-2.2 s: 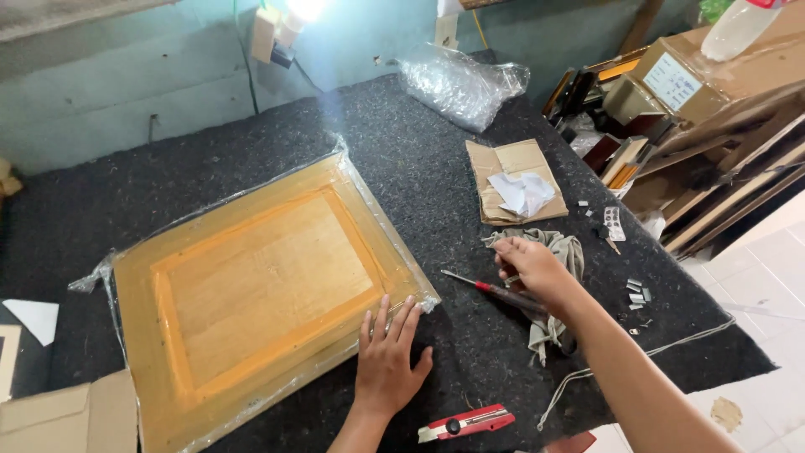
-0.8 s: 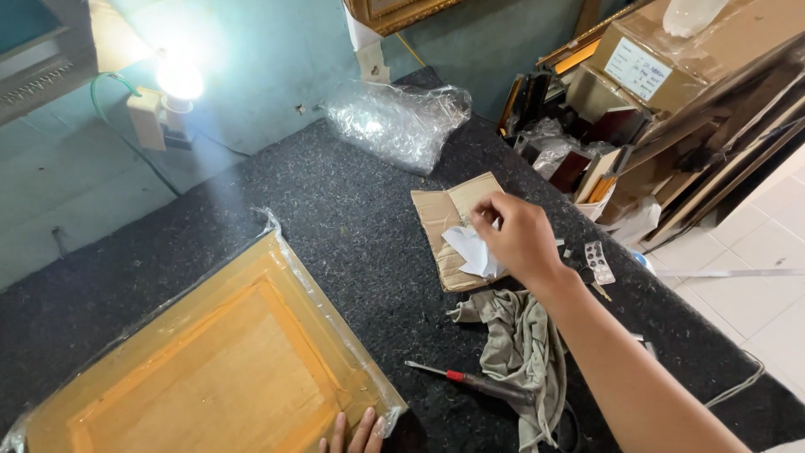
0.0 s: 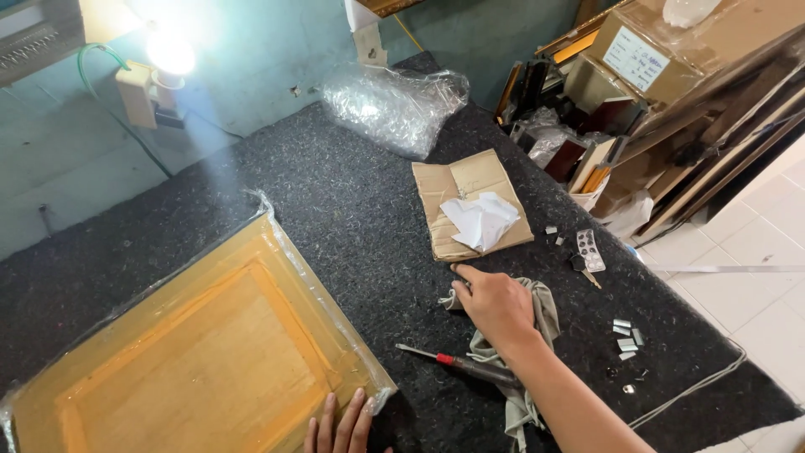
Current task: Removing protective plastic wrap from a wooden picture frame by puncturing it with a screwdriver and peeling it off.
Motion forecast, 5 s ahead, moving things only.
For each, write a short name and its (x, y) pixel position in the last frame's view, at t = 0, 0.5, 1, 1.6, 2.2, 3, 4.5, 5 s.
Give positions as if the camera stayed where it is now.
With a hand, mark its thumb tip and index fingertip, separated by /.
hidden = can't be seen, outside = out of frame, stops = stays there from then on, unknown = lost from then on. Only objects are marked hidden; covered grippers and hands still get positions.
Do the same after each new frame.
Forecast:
screwdriver with red and black handle: (458, 362) (458, 362) (458, 362) (458, 362) (458, 362) (458, 362) (443, 445) (443, 443)
right hand: (456, 283)/(456, 270) (467, 253)/(462, 257) (478, 178)/(479, 177) (390, 423)/(386, 382) (393, 382)/(387, 390) (393, 375)/(400, 374) outside/(431, 447) outside/(432, 439)

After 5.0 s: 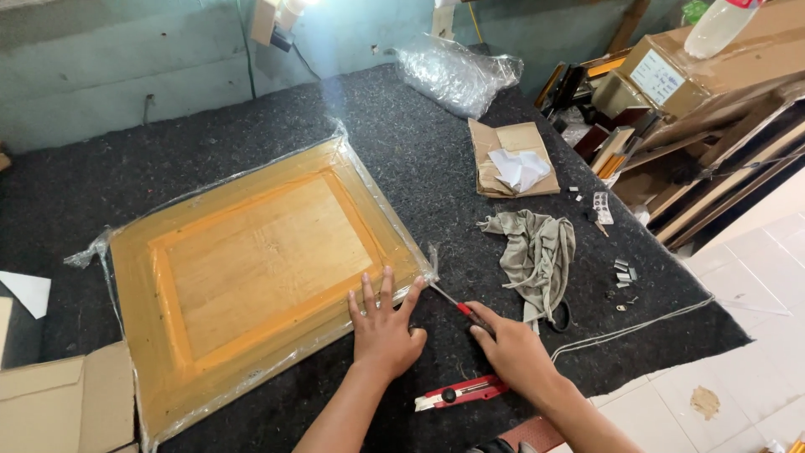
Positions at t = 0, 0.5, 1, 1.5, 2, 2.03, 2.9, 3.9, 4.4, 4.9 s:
screwdriver with red and black handle: (472, 315) (470, 315) (446, 295) (473, 317) (468, 315) (469, 315) (463, 300) (477, 284) stops
left hand: (419, 329)/(420, 280) (420, 328)/(420, 279) (420, 330)/(421, 279) (419, 328)/(420, 279) (419, 328)/(420, 279) (419, 328)/(420, 279) (421, 331)/(417, 281) (422, 285)/(417, 283) (417, 286)/(423, 288) (416, 280)/(427, 282)
right hand: (474, 329)/(467, 303) (471, 328)/(466, 305) (447, 307)/(448, 284) (473, 327)/(469, 304) (467, 324)/(465, 303) (468, 323)/(466, 302) (462, 310)/(462, 290) (474, 295)/(482, 286) stops

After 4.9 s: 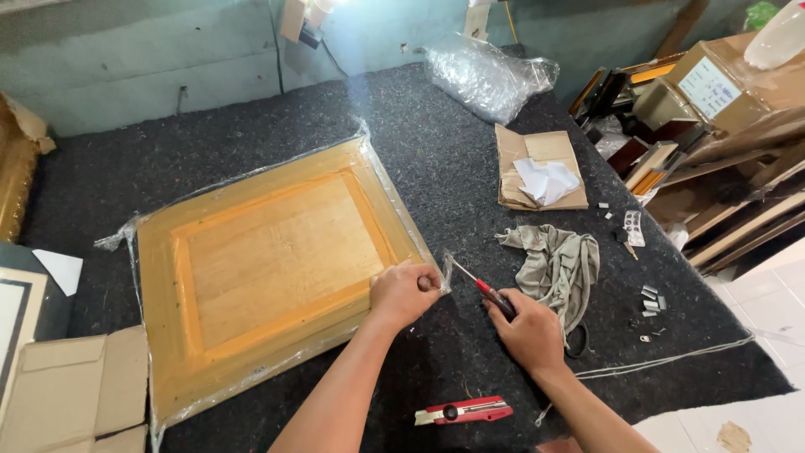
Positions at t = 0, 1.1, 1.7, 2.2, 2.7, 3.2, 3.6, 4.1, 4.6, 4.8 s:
screwdriver with red and black handle: (492, 294) (489, 293) (487, 294) (485, 293) (487, 293) (487, 293) (487, 294) (485, 310) (480, 321) (474, 312)
right hand: (489, 304)/(496, 300) (488, 305)/(494, 298) (485, 307)/(493, 299) (484, 309)/(492, 300) (483, 308)/(494, 298) (482, 306)/(494, 298) (483, 308)/(494, 299) (485, 313)/(484, 298) (476, 328)/(480, 314) (470, 320)/(477, 310)

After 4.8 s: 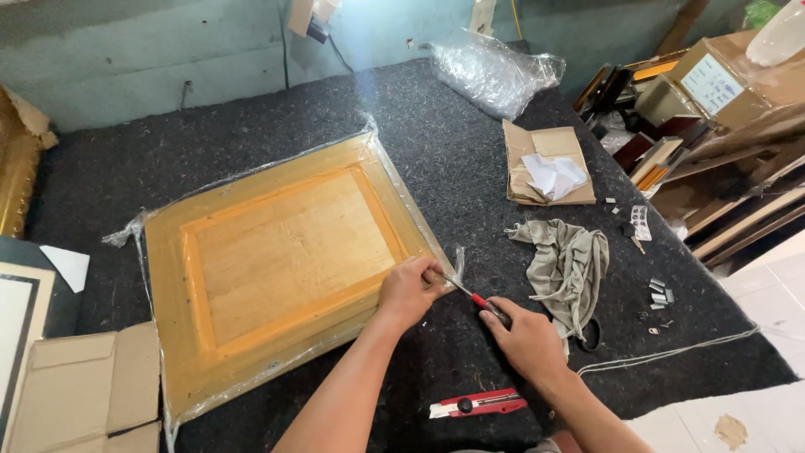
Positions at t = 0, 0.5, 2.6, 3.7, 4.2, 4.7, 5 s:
screwdriver with red and black handle: (487, 306) (495, 307) (493, 303) hidden (500, 290) (504, 269) (490, 251)
left hand: (443, 288)/(440, 277) (445, 287)/(442, 281) (480, 155)/(480, 165) (523, 140)/(516, 138) (373, 268)/(364, 250) (379, 315)/(351, 279) (379, 311)/(351, 277)

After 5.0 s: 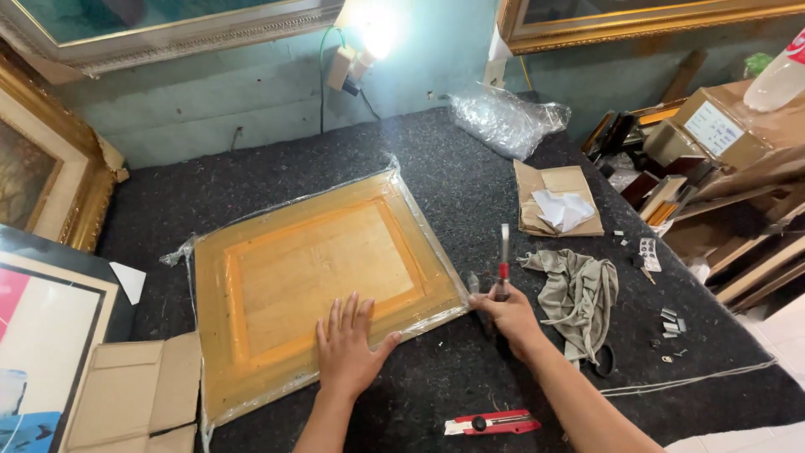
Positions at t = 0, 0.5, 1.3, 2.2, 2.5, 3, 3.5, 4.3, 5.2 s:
screwdriver with red and black handle: (502, 281) (507, 282) (493, 330) (489, 338) (507, 320) hidden hidden hidden hidden
left hand: (398, 333)/(373, 301) (398, 332)/(370, 299) (413, 317)/(374, 286) stops
right hand: (472, 299)/(493, 304) (493, 307)/(498, 298) (493, 335)/(488, 321) (479, 339)/(495, 364) (500, 321)/(524, 351) (452, 313)/(446, 305) (449, 301)/(448, 295) (453, 313)/(454, 307) (451, 312)/(454, 305)

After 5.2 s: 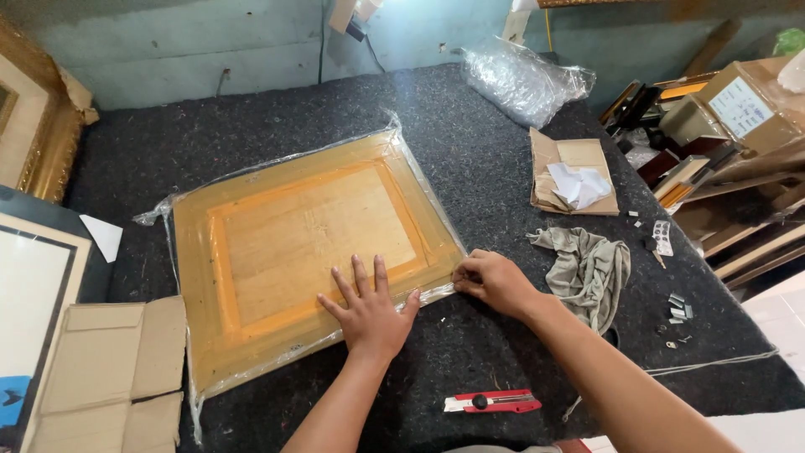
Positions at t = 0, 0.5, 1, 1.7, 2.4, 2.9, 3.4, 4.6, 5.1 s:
right hand: (456, 288)/(459, 280) (456, 285)/(460, 279) (453, 276)/(454, 275) (455, 281)/(455, 276) (450, 281)/(457, 276) (447, 282)/(460, 281) (464, 269)/(468, 272) (608, 137)/(603, 135) (590, 139)/(588, 133)

